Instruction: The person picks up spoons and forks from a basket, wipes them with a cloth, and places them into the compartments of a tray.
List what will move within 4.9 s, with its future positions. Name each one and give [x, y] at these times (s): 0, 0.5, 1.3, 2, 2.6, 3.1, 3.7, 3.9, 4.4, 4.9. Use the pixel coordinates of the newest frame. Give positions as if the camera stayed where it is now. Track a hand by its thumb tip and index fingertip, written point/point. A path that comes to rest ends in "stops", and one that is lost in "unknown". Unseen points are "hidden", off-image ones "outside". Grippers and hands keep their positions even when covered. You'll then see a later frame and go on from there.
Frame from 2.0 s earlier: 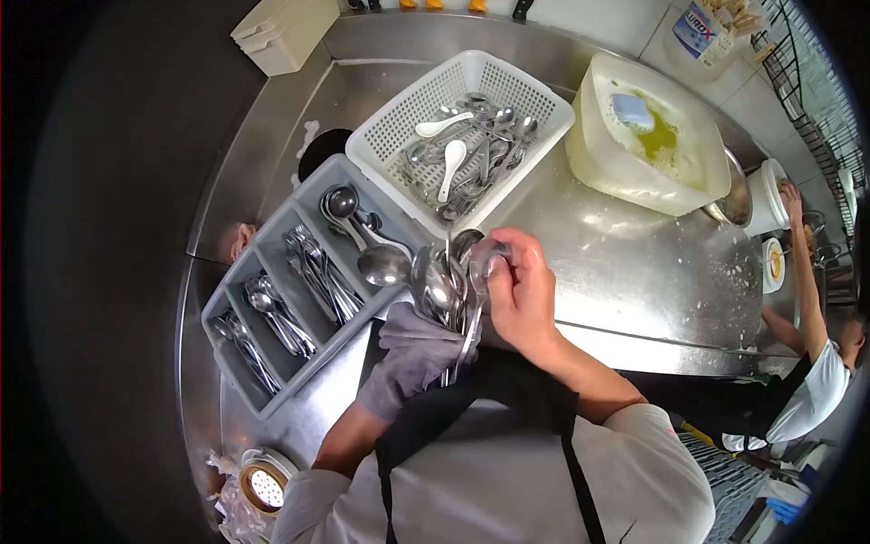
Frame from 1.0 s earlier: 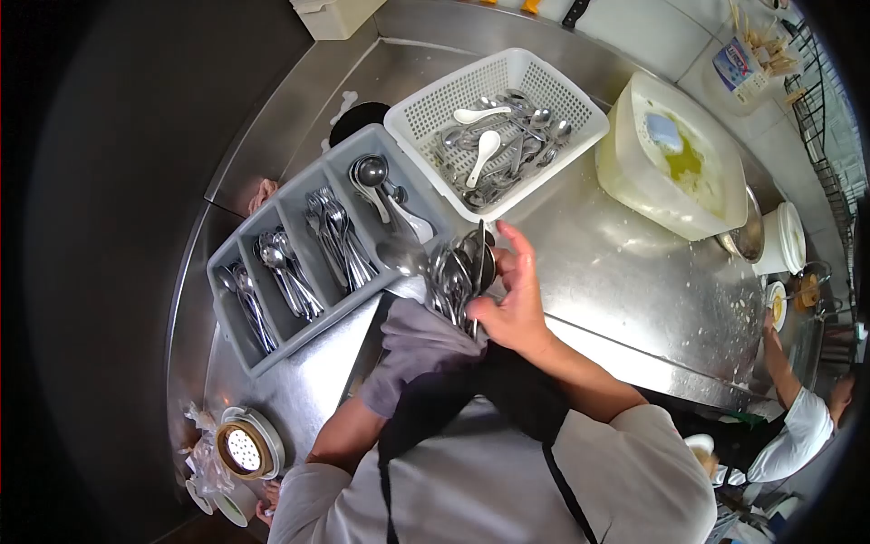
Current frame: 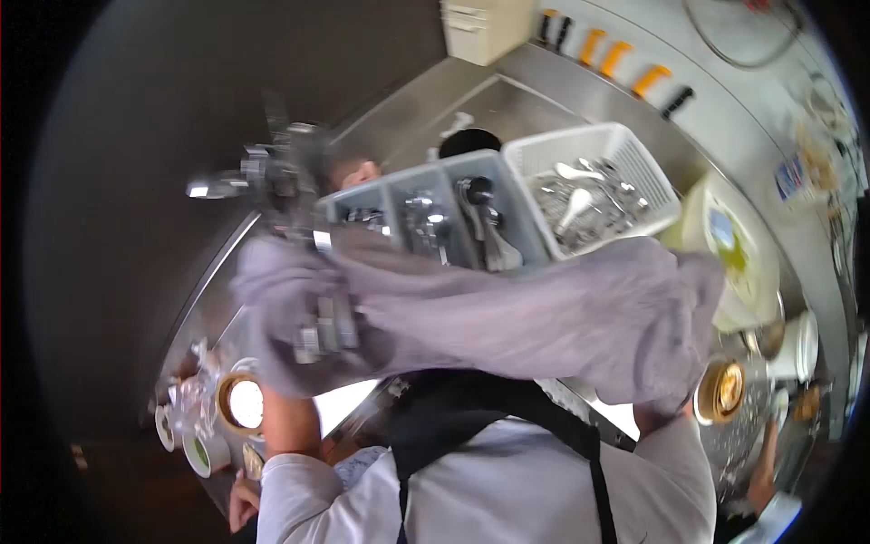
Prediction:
grey-purple cloth: [483, 316] [443, 308] [433, 312] [368, 340] [366, 328] [406, 330] [455, 301] [438, 325] [424, 321] [455, 303]
bunch of metal cutlery: [285, 188] [397, 285] [397, 283] [315, 329] [331, 326] [382, 315] [417, 300] [412, 283] [380, 282] [418, 286]
left hand: [317, 296]/[323, 281] [412, 325]/[417, 322] [409, 351]/[424, 334] [365, 369]/[356, 342] [367, 350]/[372, 339] [399, 358]/[404, 347] [422, 350]/[430, 335] [425, 344]/[436, 330] [413, 342]/[417, 324] [436, 344]/[442, 332]
right hand: [632, 294]/[630, 283] [443, 266]/[441, 249] [425, 262]/[430, 259] [351, 322]/[350, 324] [333, 286]/[341, 285] [394, 277]/[390, 266] [452, 248]/[458, 232] [449, 287]/[454, 282] [431, 297]/[434, 283] [481, 238]/[474, 234]

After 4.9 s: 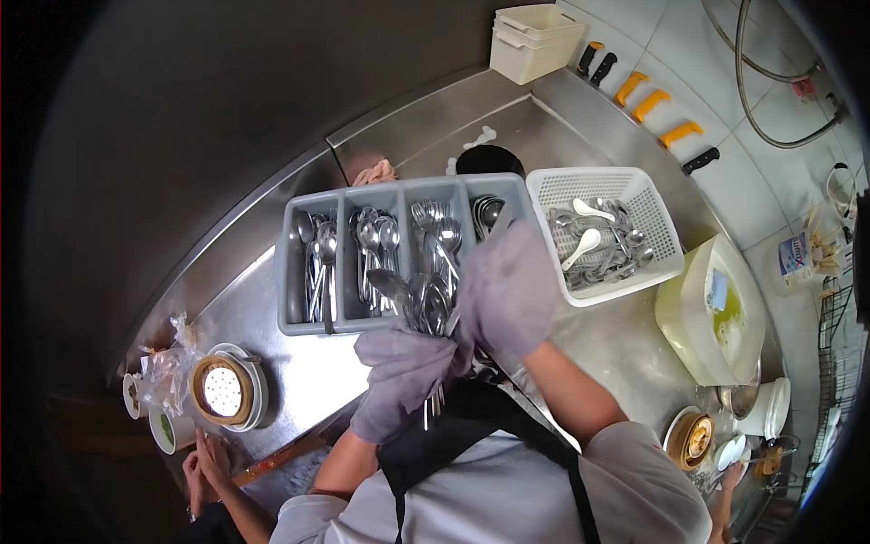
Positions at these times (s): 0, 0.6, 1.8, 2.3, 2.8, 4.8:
grey-purple cloth: [459, 329] [440, 354] [467, 349] [379, 356] [414, 344] [379, 347]
bunch of metal cutlery: [426, 307] [422, 292] [451, 320] [324, 320] [375, 325] [334, 319]
metal table knife: [499, 226] [497, 263] hidden hidden hidden hidden
left hand: [435, 369]/[444, 358] [433, 361]/[444, 340] [456, 383]/[468, 369] [371, 363]/[375, 355] [386, 368]/[385, 346] [387, 363]/[389, 365]
right hand: [494, 267]/[487, 260] [461, 344]/[468, 314] [504, 257]/[512, 253] [390, 315]/[392, 308] [424, 274]/[416, 262] [373, 327]/[370, 320]

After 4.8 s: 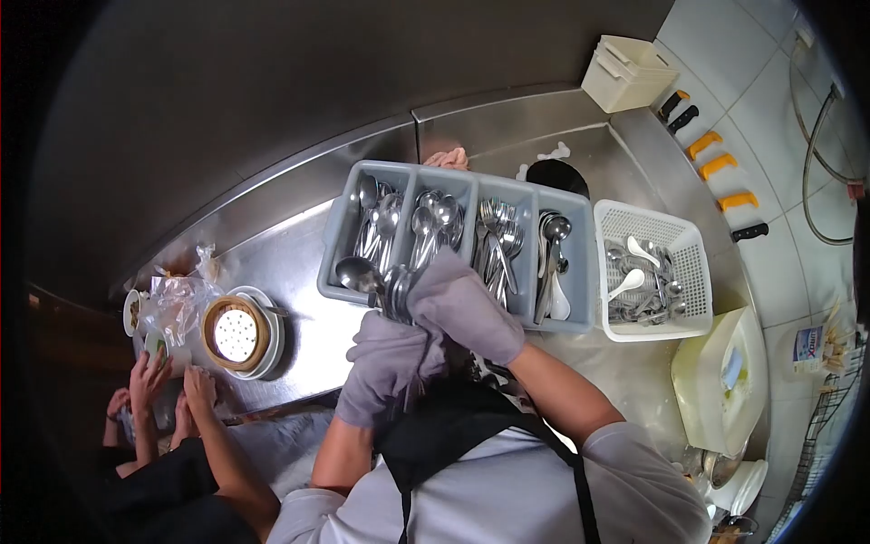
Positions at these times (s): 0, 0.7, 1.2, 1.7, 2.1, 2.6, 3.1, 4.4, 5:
grey-purple cloth: [428, 333] [445, 319] [382, 336] [435, 344] [403, 345] [365, 363] [466, 318] [484, 342] [436, 354]
bunch of metal cutlery: [389, 294] [398, 296] [331, 319] [395, 306] [342, 328] [308, 345] [318, 262] [467, 286] [391, 305]
metal spoon: hidden [450, 287] [364, 212] [364, 212] [364, 212] hidden hidden hidden hidden
left hand: [431, 352]/[433, 354] [428, 356]/[435, 333] [373, 368]/[373, 353] [426, 362]/[436, 346] [390, 362]/[395, 351] [366, 387]/[367, 381] [362, 322]/[355, 304] [474, 351]/[485, 344] [417, 363]/[427, 349]
right hand: [429, 312]/[427, 305] [471, 266]/[456, 256] [382, 314]/[371, 294] [463, 297]/[463, 275] [404, 304]/[402, 290] [351, 277]/[363, 269] [573, 286]/[559, 273] [506, 316]/[503, 310] [435, 320]/[411, 284]

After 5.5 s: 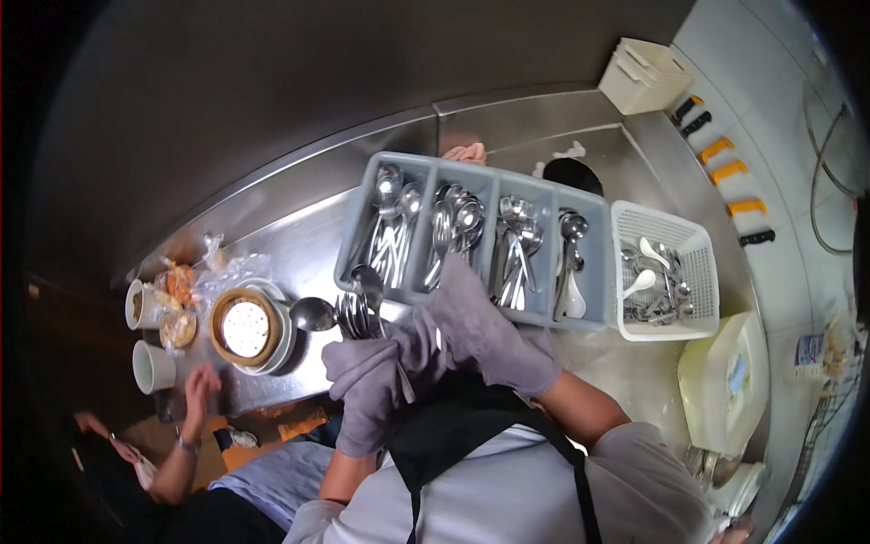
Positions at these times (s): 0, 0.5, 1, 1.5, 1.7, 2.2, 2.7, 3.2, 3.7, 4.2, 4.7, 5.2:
grey-purple cloth: [435, 348] [496, 339] [486, 349] [417, 331] [428, 335] [459, 325] [445, 347] [459, 326] [440, 349] [445, 350] [466, 342] [470, 354]
bunch of metal cutlery: [356, 313] [464, 299] [473, 297] [367, 300] [387, 300] [421, 291] [399, 288] [408, 308] [403, 303] [409, 309] [428, 310] [448, 300]
metal spoon: hidden [482, 289] [519, 271] hidden hidden hidden hidden hidden hidden hidden hidden hidden
metal spoon: hidden hidden hidden hidden hidden [454, 302] [453, 252] hidden hidden hidden hidden hidden
left hand: [390, 370]/[391, 345] [466, 348]/[468, 361] [475, 345]/[484, 341] [379, 345]/[388, 339] [395, 353]/[403, 351] [436, 347]/[441, 337] [429, 345]/[434, 337] [420, 359]/[431, 348] [424, 352]/[433, 347] [433, 361]/[438, 359] [437, 366]/[444, 353] [450, 355]/[456, 352]
right hand: [441, 317]/[445, 318] [517, 306]/[518, 287] [504, 299]/[505, 286] [422, 333]/[416, 287] [416, 320]/[411, 300] [468, 268]/[472, 255] [459, 302]/[455, 283] [456, 270]/[454, 268] [454, 313]/[448, 280] [459, 293]/[458, 291] [473, 305]/[468, 297] [486, 367]/[490, 320]

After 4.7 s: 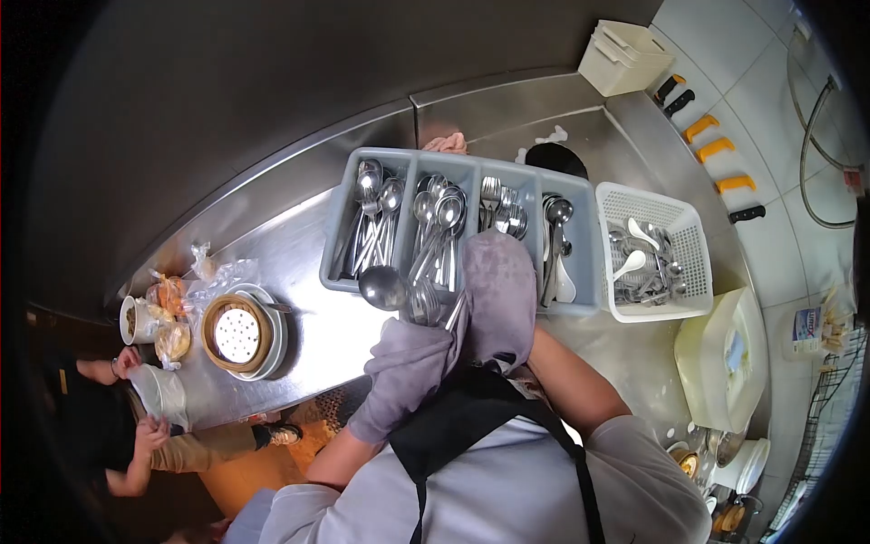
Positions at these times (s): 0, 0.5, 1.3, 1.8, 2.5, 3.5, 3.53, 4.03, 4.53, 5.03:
grey-purple cloth: [455, 333] [460, 345] [470, 339] [464, 343] [457, 343] [414, 351] [415, 352] [481, 330] [496, 344] [486, 375]
bunch of metal cutlery: [416, 303] [434, 291] [442, 302] [446, 293] [444, 296] [392, 302] [399, 304] [371, 304] [499, 301] [477, 336]
metal spoon: hidden hidden hidden hidden [470, 303] [430, 260] [430, 260] hidden hidden hidden
left hand: [429, 359]/[434, 346] [440, 347]/[446, 343] [462, 353]/[465, 352] [474, 369]/[472, 360] [449, 345]/[458, 334] [427, 340]/[429, 340] [430, 344]/[432, 345] [399, 305]/[388, 292] [509, 352]/[505, 346] [498, 394]/[502, 383]
right hand: [460, 295]/[455, 287] [477, 358]/[478, 309] [490, 303]/[483, 282] [478, 315]/[475, 313] [483, 296]/[483, 278] [441, 299]/[434, 297] [444, 294]/[436, 293] [554, 330]/[548, 309] [537, 298]/[530, 282] [533, 306]/[526, 293]

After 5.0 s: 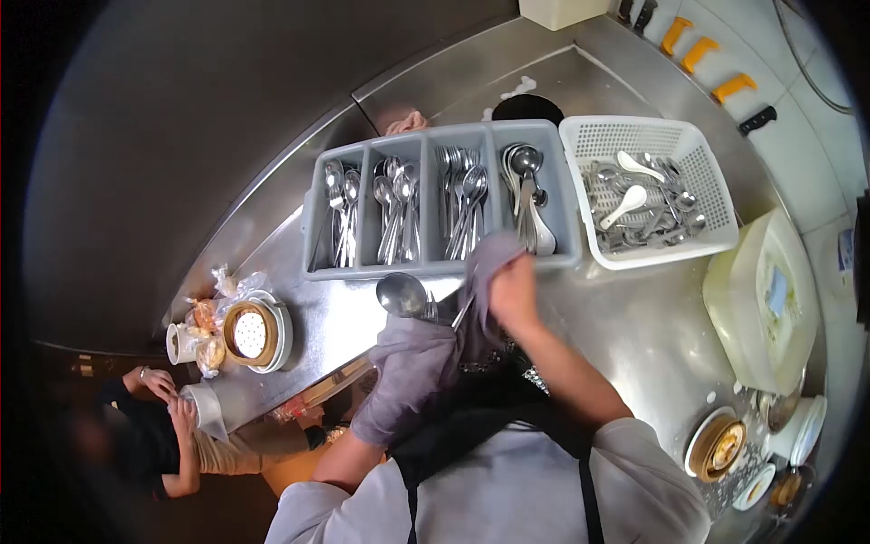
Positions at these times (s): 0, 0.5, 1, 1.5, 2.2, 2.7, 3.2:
grey-purple cloth: [438, 343] [389, 337] [396, 346] [369, 332] [388, 322] [437, 317] [392, 329]
bunch of metal cutlery: [416, 302] [385, 279] [374, 287] [405, 266] [377, 252] [400, 234] [424, 272]
metal fork: [464, 311] [470, 244] [476, 179] stops
metal fork: hidden hidden hidden [406, 303] [431, 305] [415, 177] hidden
left hand: [448, 361]/[449, 350] [406, 329]/[406, 333] [361, 344]/[360, 345] [394, 323]/[399, 320] [397, 308]/[372, 287] [390, 275]/[396, 277] [394, 335]/[392, 316]
right hand: [489, 264]/[480, 252] [429, 278]/[422, 277] [482, 299]/[469, 282] [409, 277]/[419, 250] [494, 236]/[484, 237] [546, 270]/[536, 250] [437, 238]/[441, 230]

